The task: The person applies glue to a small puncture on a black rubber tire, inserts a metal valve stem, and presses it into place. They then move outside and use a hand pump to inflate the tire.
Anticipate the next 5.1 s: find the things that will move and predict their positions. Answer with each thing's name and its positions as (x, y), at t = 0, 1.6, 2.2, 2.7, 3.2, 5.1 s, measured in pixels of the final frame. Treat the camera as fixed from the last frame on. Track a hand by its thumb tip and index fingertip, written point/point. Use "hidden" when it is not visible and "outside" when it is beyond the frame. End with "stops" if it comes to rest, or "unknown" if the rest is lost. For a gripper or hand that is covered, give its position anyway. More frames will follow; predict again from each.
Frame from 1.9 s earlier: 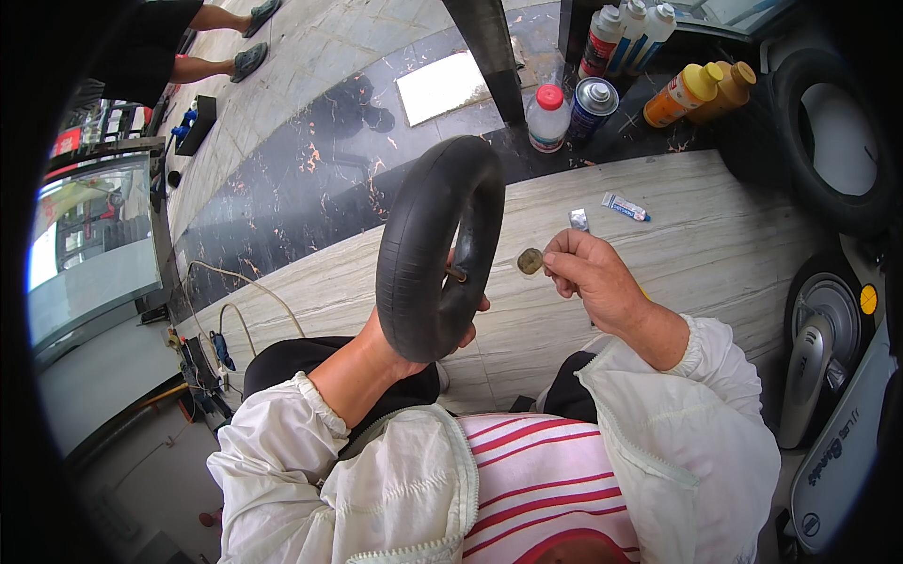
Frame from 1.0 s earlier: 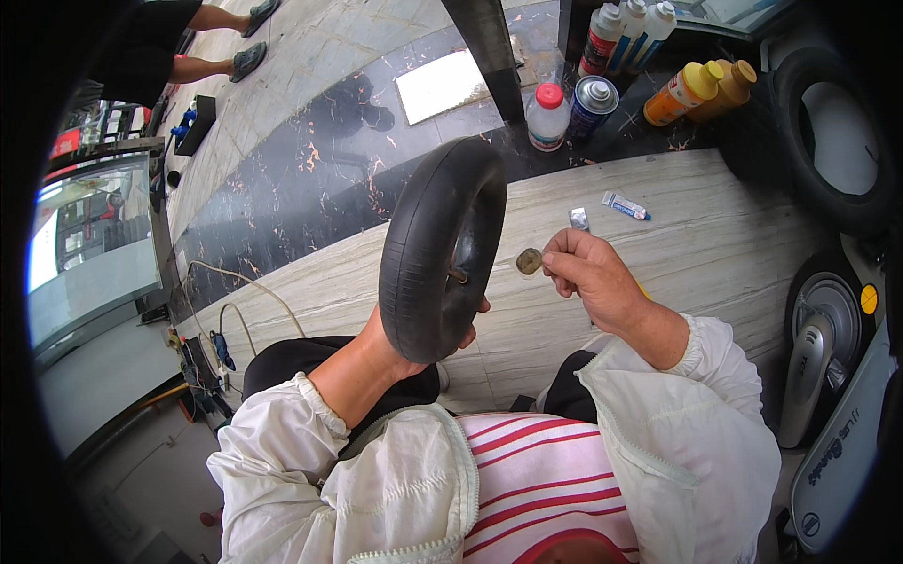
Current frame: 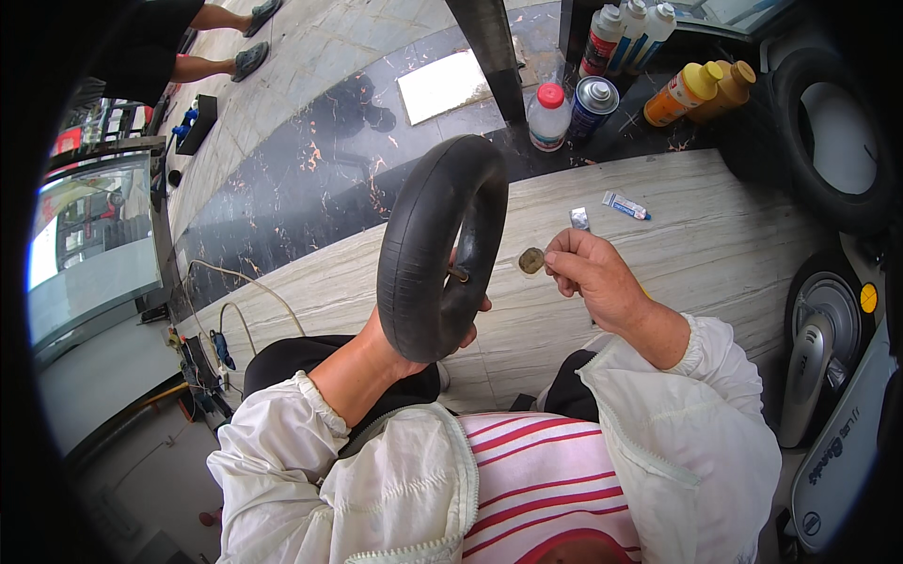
left hand: (438, 249)/(476, 258) (443, 249)/(473, 265) (440, 248)/(472, 265) (441, 251)/(469, 272) (438, 252)/(467, 279) (431, 245)/(465, 266)

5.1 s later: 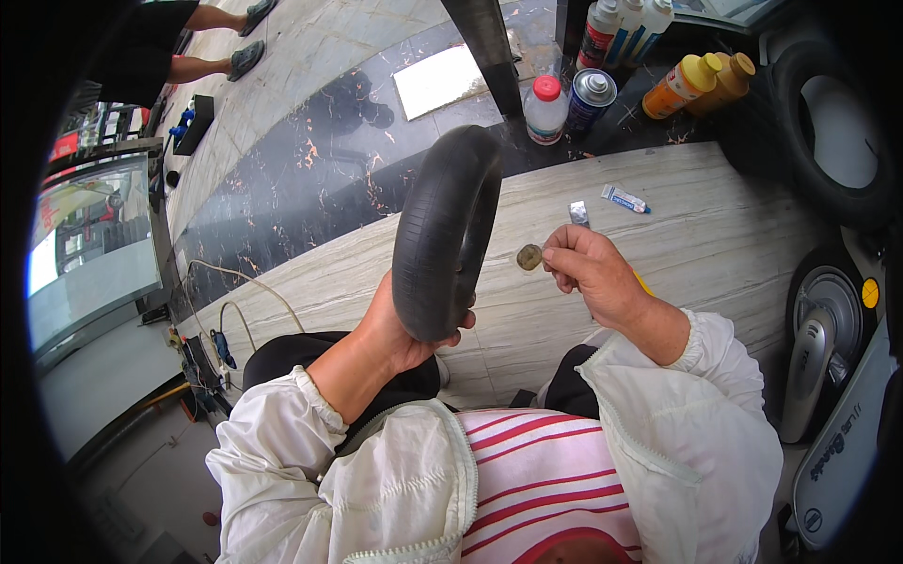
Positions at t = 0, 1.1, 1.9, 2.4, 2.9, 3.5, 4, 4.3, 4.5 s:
black rubber inner tube: (446, 233) (454, 247) (459, 247) stops
small round repair patch: (529, 257) (493, 247) (489, 247) (492, 240) (488, 247) (480, 264) (488, 248) (493, 247) (498, 243)
left hand: (427, 241)/(462, 262) (441, 254)/(476, 265) stops
right hand: (547, 251)/(545, 257) (515, 260)/(519, 246) (509, 258)/(508, 245) (511, 252)/(516, 241) (508, 259)/(508, 245) (504, 270)/(497, 261) (505, 263)/(506, 250) (508, 261)/(511, 246) (511, 257)/(515, 241)

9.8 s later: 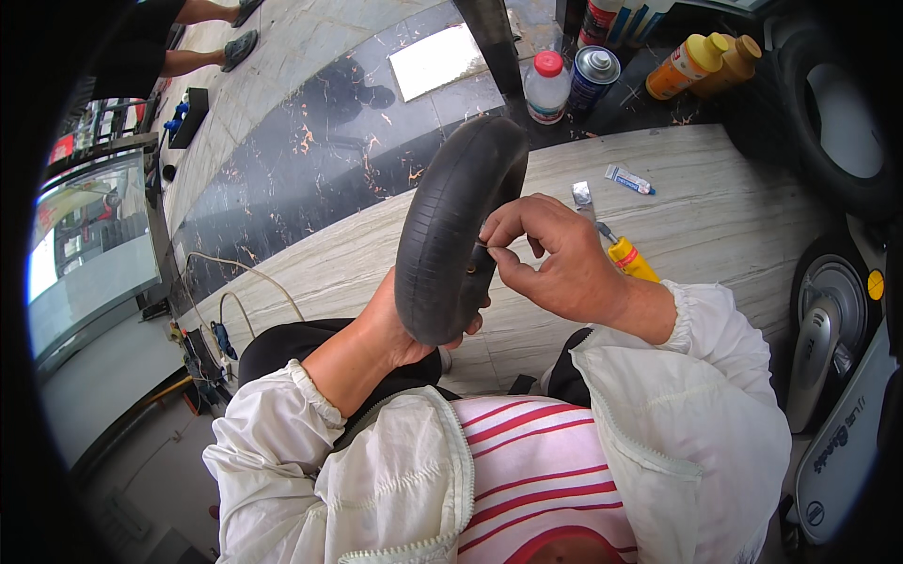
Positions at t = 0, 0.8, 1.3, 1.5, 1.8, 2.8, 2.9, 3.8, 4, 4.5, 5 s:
black rubber inner tube: (459, 230) (461, 233) (494, 238) (461, 229) (426, 235) (410, 99) (397, 77) (381, 127) (425, 99) (379, 68) (320, 160)
small round repair patch: (481, 245) hidden hidden hidden (473, 223) (342, 94) (340, 88) hidden hidden (340, 97) (338, 116)
left hand: (444, 240)/(475, 258) (447, 242)/(477, 264) (438, 250)/(470, 243) (442, 248)/(461, 230) (466, 278)/(475, 209) (319, 102)/(354, 78) (324, 99)/(355, 83) (344, 127)/(355, 123) (354, 125)/(365, 125) (329, 103)/(359, 111) (315, 127)/(340, 113)
right hand: (502, 254)/(505, 244) (493, 270)/(489, 261) (502, 276)/(481, 260) (505, 260)/(484, 240) (491, 217)/(489, 203) (335, 85)/(342, 76) (336, 80)/(339, 69) (327, 108)/(346, 99) (364, 121)/(364, 108) (356, 108)/(347, 104) (341, 129)/(359, 130)

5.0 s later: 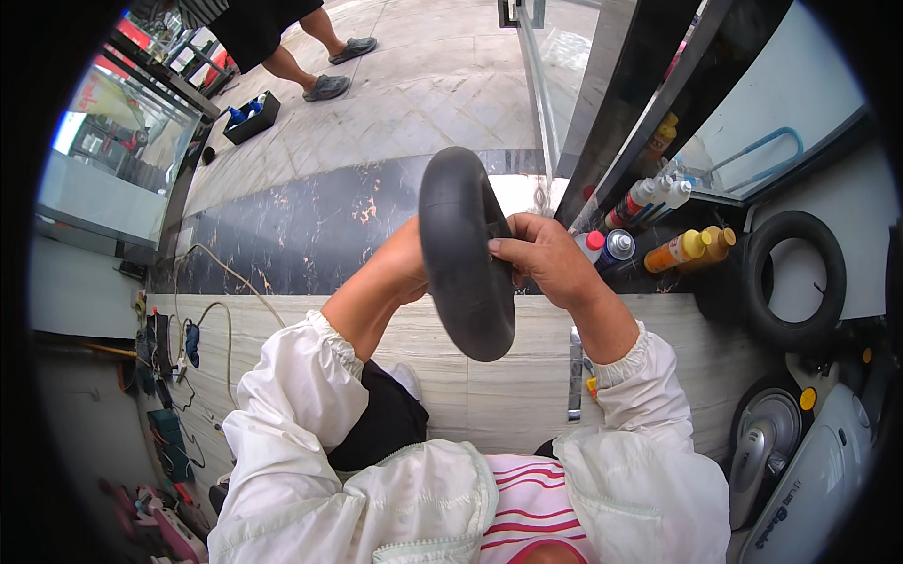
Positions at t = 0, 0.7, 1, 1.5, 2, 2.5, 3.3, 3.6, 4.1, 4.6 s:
black rubber inner tube: (467, 254) (453, 254) (496, 274) (524, 269) (481, 266) (449, 245) (460, 236) (455, 230) (480, 237) (529, 271)
small round repair patch: (493, 233) (478, 245) (481, 249) (484, 254) hidden hidden hidden (470, 246) stops
left hand: (487, 235)/(493, 231) (475, 227)/(480, 214) (481, 226)/(483, 210) (487, 231)/(488, 222) (478, 223)/(482, 210) (469, 214)/(476, 206) (482, 264)/(489, 258) (464, 261)/(477, 250) (461, 212)/(491, 236) (458, 191)/(490, 215)
right hand: (491, 242)/(494, 247) (486, 250)/(484, 252) (478, 262)/(479, 246) (495, 267)/(492, 267) (496, 263)/(486, 237) (488, 270)/(486, 257) (484, 262)/(489, 255) (483, 262)/(490, 258) (477, 274)/(479, 266) (494, 232)/(481, 239)

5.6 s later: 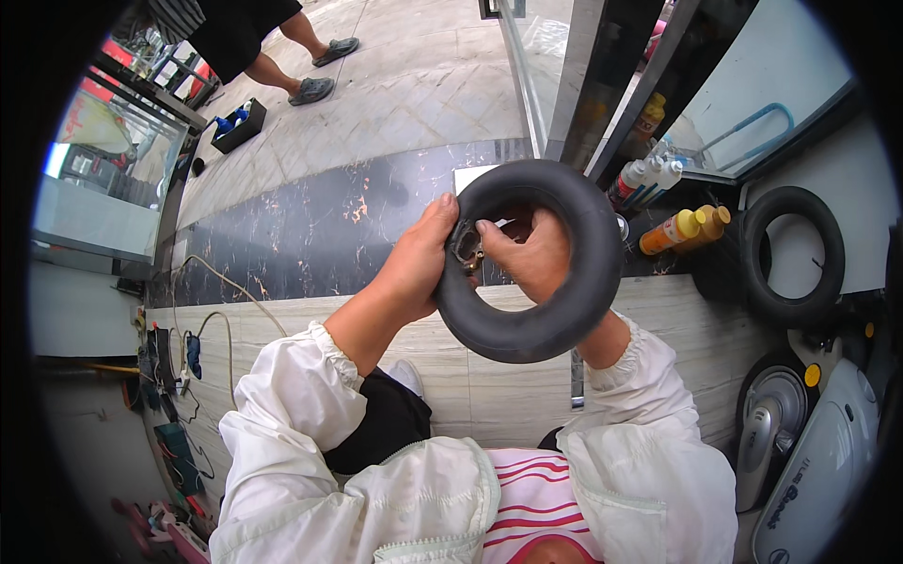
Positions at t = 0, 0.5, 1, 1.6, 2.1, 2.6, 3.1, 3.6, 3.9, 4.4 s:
black rubber inner tube: (529, 261) (526, 265) (479, 234) (499, 237) (503, 237) (496, 212) (510, 191) (520, 190) (511, 238) (500, 288)
small round repair patch: (467, 243) (465, 243) hidden hidden hidden hidden hidden hidden hidden (471, 272)
left hand: (445, 191)/(477, 212) (449, 189)/(481, 218) (426, 184)/(445, 197) (423, 192)/(454, 192) (426, 191)/(454, 190) (427, 187)/(445, 181) (421, 194)/(436, 174) (433, 204)/(442, 183) (443, 220)/(459, 239) (459, 282)/(479, 260)
right hand: (474, 227)/(488, 205) (491, 220)/(489, 213) (492, 247)/(494, 224) (475, 257)/(478, 248) (478, 253)/(480, 243) (466, 235)/(471, 228) (477, 228)/(474, 216) (482, 231)/(483, 211) (476, 267)/(480, 251) (477, 282)/(476, 274)

